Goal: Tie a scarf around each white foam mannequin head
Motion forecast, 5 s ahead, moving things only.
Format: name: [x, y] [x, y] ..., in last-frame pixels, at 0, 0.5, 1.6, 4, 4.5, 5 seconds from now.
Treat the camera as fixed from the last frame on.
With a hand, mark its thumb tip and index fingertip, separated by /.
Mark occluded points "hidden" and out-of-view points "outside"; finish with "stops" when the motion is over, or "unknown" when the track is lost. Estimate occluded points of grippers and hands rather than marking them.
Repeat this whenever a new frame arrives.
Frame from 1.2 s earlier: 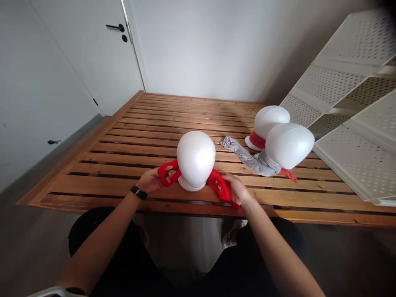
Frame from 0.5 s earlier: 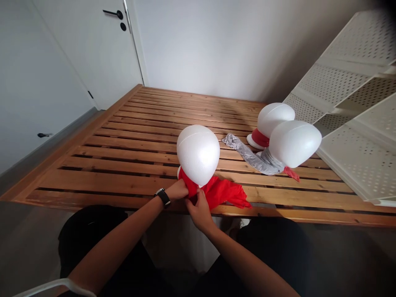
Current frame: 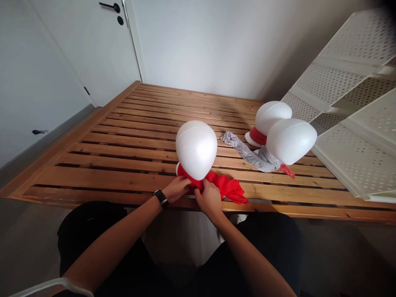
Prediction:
white foam mannequin head: [196, 150] [196, 150] [196, 150] [321, 158] [325, 180] [329, 181]
bright red scarf: [215, 181] [194, 185] [174, 179] [236, 192] [272, 193] [274, 194]
left hand: [197, 182]/[199, 182] [179, 184]/[179, 181] [153, 166]/[148, 166] [188, 194]/[184, 194] [237, 162]/[237, 163] [239, 174]/[243, 156]
right hand: [199, 189]/[199, 186] [213, 184]/[209, 185] [209, 186]/[204, 184] [267, 182]/[274, 180] [300, 195]/[308, 197] [326, 223]/[334, 216]

